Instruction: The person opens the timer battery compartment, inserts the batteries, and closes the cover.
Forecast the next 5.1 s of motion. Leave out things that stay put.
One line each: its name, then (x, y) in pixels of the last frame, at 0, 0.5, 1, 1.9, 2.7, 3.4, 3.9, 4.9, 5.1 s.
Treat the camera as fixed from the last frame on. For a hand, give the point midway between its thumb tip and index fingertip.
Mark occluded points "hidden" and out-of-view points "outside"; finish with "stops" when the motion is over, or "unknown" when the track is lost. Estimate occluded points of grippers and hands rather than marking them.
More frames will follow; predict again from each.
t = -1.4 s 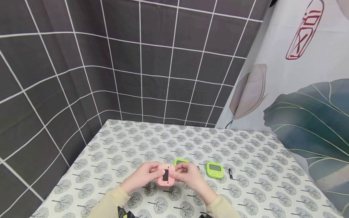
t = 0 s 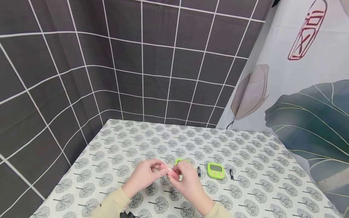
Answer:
pink digital timer: (168, 172) (166, 171) (167, 169) (170, 168) (167, 167) (165, 165) (163, 163) (158, 161) (158, 163)
left hand: (169, 168) (171, 172) (172, 169) (170, 168) (167, 167) (163, 164) (161, 162) (156, 162) (157, 166)
right hand: (173, 177) (170, 179) (169, 177) (173, 172) (174, 170) (172, 168) (170, 165) (166, 164) (165, 165)

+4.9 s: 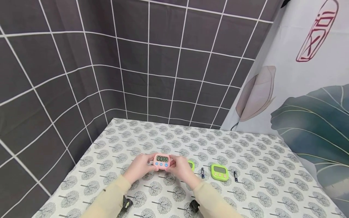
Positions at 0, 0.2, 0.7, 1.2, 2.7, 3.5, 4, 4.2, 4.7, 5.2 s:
left hand: (160, 162) (161, 166) (161, 166) (160, 167) (169, 164) (179, 167) (182, 170) (182, 170) (185, 175) (187, 172)
right hand: (169, 164) (168, 165) (167, 165) (167, 166) (178, 164) (192, 168) stops

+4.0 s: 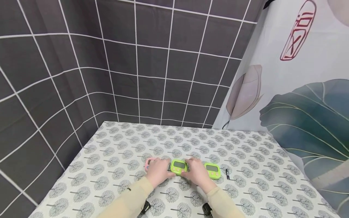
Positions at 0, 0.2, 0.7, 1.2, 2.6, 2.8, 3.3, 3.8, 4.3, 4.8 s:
left hand: (175, 170) (175, 171) (178, 175) (180, 172) (182, 162) (181, 163) (181, 166) (181, 170) (181, 170) (180, 165)
right hand: (185, 169) (185, 170) (184, 171) (184, 170) (183, 170) (182, 170) (179, 169) (181, 175) stops

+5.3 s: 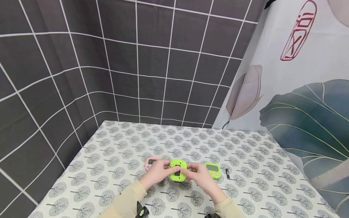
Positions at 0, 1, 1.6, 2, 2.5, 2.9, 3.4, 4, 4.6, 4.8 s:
green battery cover: (184, 171) (186, 173) (184, 172) (185, 171) (185, 173) (187, 176) (190, 187) (194, 193) stops
right hand: (183, 170) (184, 173) (183, 172) (186, 168) (187, 169) (189, 171) (192, 183) (194, 190) (195, 185) (197, 179)

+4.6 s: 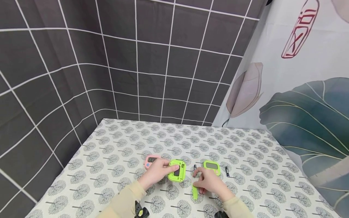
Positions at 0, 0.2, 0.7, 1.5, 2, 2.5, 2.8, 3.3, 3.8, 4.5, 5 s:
black AAA battery: (195, 168) (195, 168) (195, 169) (196, 168) (191, 169) (187, 172) (186, 173) (182, 175) (181, 175) (183, 174) (185, 176)
right hand: (195, 183) (196, 177) (197, 172) (197, 171) (193, 170) (189, 174) (187, 175) (183, 177) (183, 176) (183, 172) (184, 175)

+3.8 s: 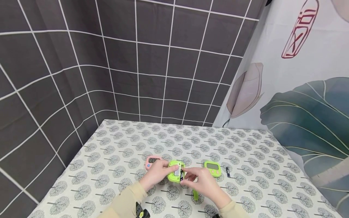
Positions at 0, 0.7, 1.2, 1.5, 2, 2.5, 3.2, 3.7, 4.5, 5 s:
left hand: (180, 169) (181, 172) (184, 174) stops
right hand: (183, 177) (184, 172) (185, 175) (185, 175) (185, 175) (185, 173) (187, 172) (189, 179) (195, 192) (195, 193)

